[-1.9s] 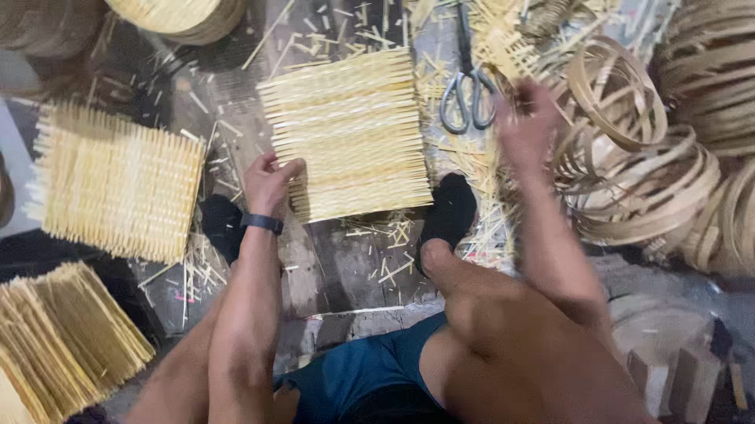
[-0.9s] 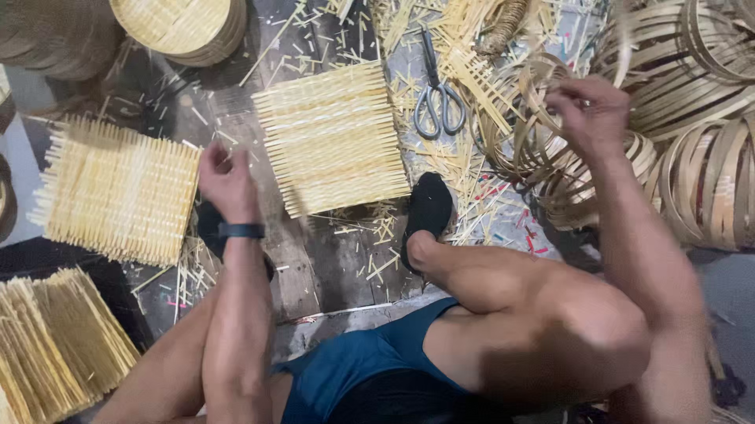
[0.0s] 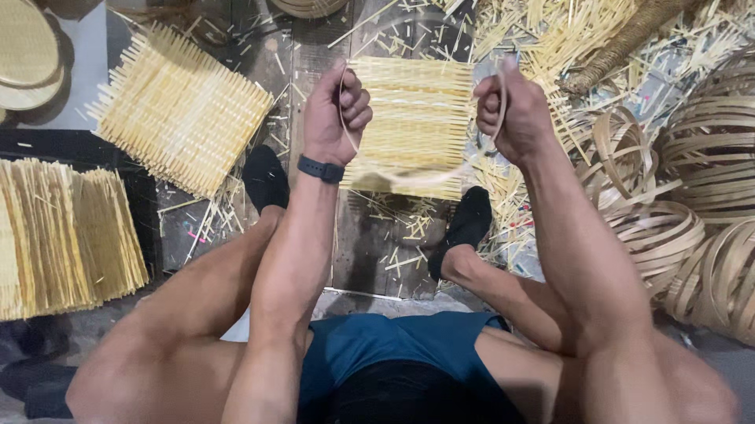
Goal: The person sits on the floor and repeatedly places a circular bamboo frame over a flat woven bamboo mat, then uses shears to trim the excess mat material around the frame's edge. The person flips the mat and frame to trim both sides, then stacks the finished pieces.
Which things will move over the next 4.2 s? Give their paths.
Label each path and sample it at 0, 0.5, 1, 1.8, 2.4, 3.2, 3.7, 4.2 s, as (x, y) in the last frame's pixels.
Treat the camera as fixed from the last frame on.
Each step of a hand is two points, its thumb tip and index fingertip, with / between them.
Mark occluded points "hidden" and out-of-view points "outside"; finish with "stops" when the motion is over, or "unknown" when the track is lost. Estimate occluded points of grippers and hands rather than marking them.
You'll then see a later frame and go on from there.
woven bamboo mat: (407, 126) (407, 126) (407, 126) (407, 126) (407, 126) (407, 126) (407, 126) (419, 113)
circular bamboo frame: (421, 97) (421, 140) (406, 94) (404, 115) (404, 121) (403, 126) (401, 123) (415, 120)
left hand: (334, 64)/(341, 85) (390, 81)/(371, 112) (323, 78)/(340, 95) (343, 99)/(344, 107) (354, 122)/(347, 111) (354, 129)/(349, 121) (358, 106)/(348, 94) (407, 74)/(404, 74)
right hand: (509, 61)/(483, 98) (474, 84)/(485, 118) (494, 81)/(465, 98) (458, 112)/(462, 106) (455, 119)/(459, 114) (455, 122)/(460, 119) (423, 138)/(440, 116) (380, 183)/(382, 146)

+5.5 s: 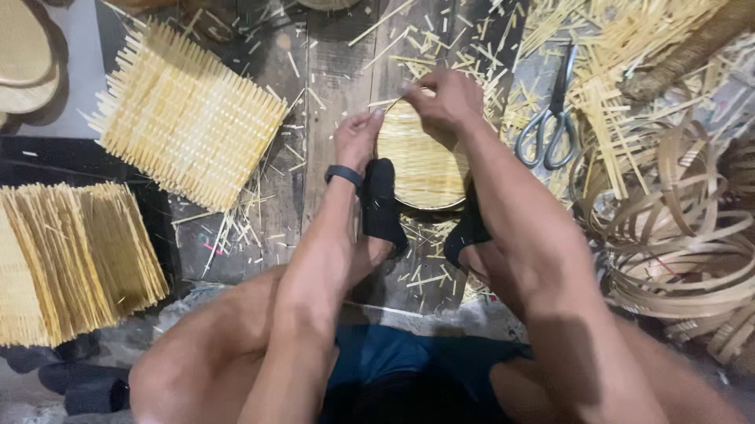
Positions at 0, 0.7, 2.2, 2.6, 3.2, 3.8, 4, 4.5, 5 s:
woven bamboo mat: (421, 155) (436, 154) (436, 141) (440, 129) (434, 142) (442, 148) (436, 150) (431, 146) (439, 137)
circular bamboo frame: (422, 152) (440, 161) (436, 143) (439, 132) (435, 145) (441, 147) (437, 150) (435, 147) (442, 141)
round wooden mold with handle: hidden (442, 160) (442, 140) (444, 131) (439, 143) (444, 148) (441, 153) (439, 148) (448, 141)
large metal shears: (554, 114) (554, 114) (524, 137) (562, 123) (518, 155) (504, 137) (503, 141) (505, 137) (495, 121)
left hand: (380, 110)/(375, 112) (409, 206)/(422, 202) (446, 152)/(439, 108) (449, 164)/(440, 99) (465, 169)/(452, 111) (454, 181)/(466, 130) (448, 181)/(468, 134) (477, 144)/(439, 108) (470, 160)/(463, 114)
right hand: (409, 81)/(420, 79) (529, 176)/(532, 169) (507, 166)/(520, 157) (528, 147)/(530, 160) (508, 169)/(537, 158) (512, 151)/(530, 147) (513, 154)/(533, 146) (505, 152)/(533, 138) (512, 133)/(531, 122)

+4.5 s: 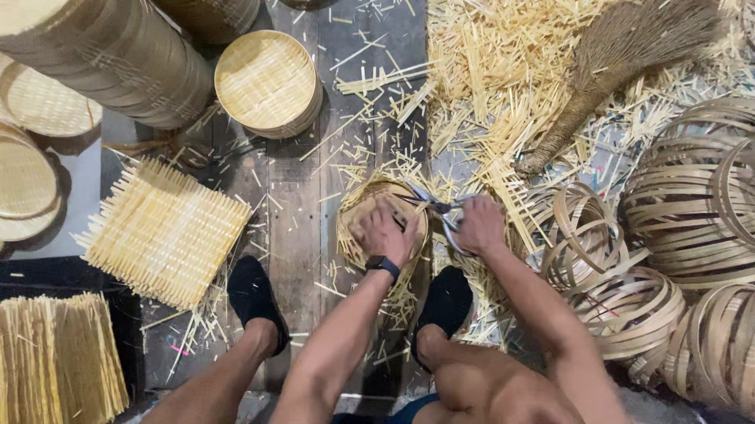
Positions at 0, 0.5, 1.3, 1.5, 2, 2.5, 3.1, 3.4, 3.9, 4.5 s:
large metal shears: (445, 211) (435, 198) (440, 198) (439, 200) (442, 200) (444, 204) (430, 194) (439, 198) (427, 200) (433, 197)
left hand: (418, 220)/(381, 194) (413, 235)/(400, 197) (406, 246)/(379, 198) (404, 248)/(382, 194) (409, 247)/(395, 200) (395, 262)/(408, 212) (415, 234)/(392, 202) (412, 247)/(399, 206) (400, 263)/(411, 220) (396, 268)/(414, 241)
right hand: (448, 224)/(469, 209) (452, 207)/(467, 196) (446, 214)/(468, 193) (457, 208)/(471, 201) (457, 210)/(470, 200) (454, 209)/(469, 199) (444, 206)/(456, 190) (450, 204)/(466, 193) (450, 204)/(457, 188) (446, 204)/(456, 199)

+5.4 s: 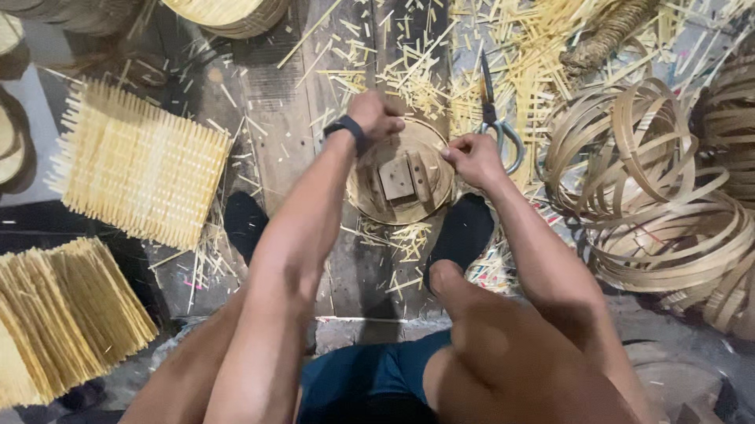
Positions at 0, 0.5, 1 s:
left hand: (398, 122)/(398, 115) (364, 121)/(357, 122) (353, 158)/(345, 157)
right hand: (445, 152)/(451, 152) (448, 165)/(457, 162) (447, 168)/(450, 172)

